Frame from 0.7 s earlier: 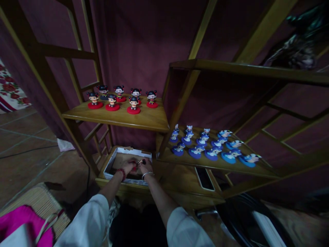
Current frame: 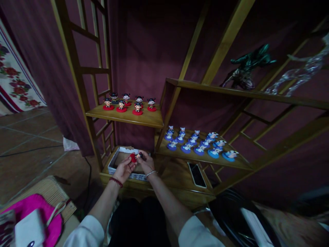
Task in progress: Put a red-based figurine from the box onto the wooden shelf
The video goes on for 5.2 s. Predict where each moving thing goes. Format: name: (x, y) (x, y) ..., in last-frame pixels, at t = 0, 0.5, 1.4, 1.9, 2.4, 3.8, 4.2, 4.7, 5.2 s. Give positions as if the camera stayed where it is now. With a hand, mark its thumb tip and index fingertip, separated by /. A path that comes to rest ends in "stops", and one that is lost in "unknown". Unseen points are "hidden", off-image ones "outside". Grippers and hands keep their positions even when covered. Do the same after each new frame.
black-haired figurine with red base: (135, 158) (135, 158) (139, 164) (139, 165) (139, 167) (138, 169) (137, 169) (134, 168) (132, 162)
left hand: (133, 158)/(134, 155) (130, 159)/(133, 155) (132, 165)/(136, 163) (132, 164)/(137, 164) (133, 164)/(138, 165) (130, 166)/(137, 166) (129, 166)/(136, 167) (128, 166)/(135, 166) (127, 163)/(131, 162)
right hand: (139, 157)/(138, 152) (137, 158)/(138, 150) (139, 165)/(139, 152) (140, 167)/(138, 153) (141, 169)/(138, 154) (138, 170)/(131, 161) (137, 170)/(130, 160) (134, 169)/(127, 157) (133, 165)/(131, 149)

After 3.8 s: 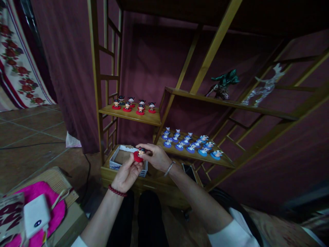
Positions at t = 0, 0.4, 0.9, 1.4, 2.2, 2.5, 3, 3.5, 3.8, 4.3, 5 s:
black-haired figurine with red base: (139, 155) (139, 155) (136, 154) (135, 150) (138, 144) (139, 140) (143, 123) (148, 115) (150, 113) stops
left hand: (134, 153)/(139, 153) (133, 153)/(138, 154) (132, 153)/(137, 153) (131, 151)/(134, 150) (133, 147)/(136, 146) (136, 141)/(135, 138) (140, 128)/(138, 124) (143, 126)/(146, 117) (145, 127)/(150, 117) (147, 126)/(152, 118) (147, 124)/(152, 118)
right hand: (140, 155)/(135, 148) (139, 155)/(134, 147) (137, 154)/(132, 145) (136, 152)/(135, 140) (136, 151)/(136, 140) (137, 146)/(139, 135) (141, 129)/(146, 118) (146, 119)/(154, 107) (149, 118)/(155, 104) (150, 117)/(156, 106) (152, 127)/(152, 119)

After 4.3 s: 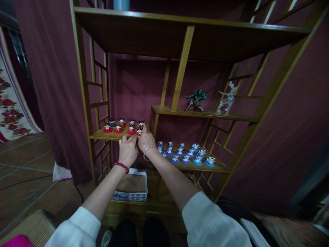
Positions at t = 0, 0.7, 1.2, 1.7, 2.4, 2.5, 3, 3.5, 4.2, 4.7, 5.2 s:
left hand: (138, 146)/(142, 138) (138, 143)/(141, 137) (140, 141)/(141, 137) (141, 141)/(141, 137) (141, 141)/(142, 137) (141, 141)/(142, 136) (140, 144)/(142, 137) (140, 144)/(141, 136) (140, 141)/(141, 138) stops
right hand: (140, 136)/(144, 125) (143, 146)/(142, 138) (143, 144)/(142, 137) stops

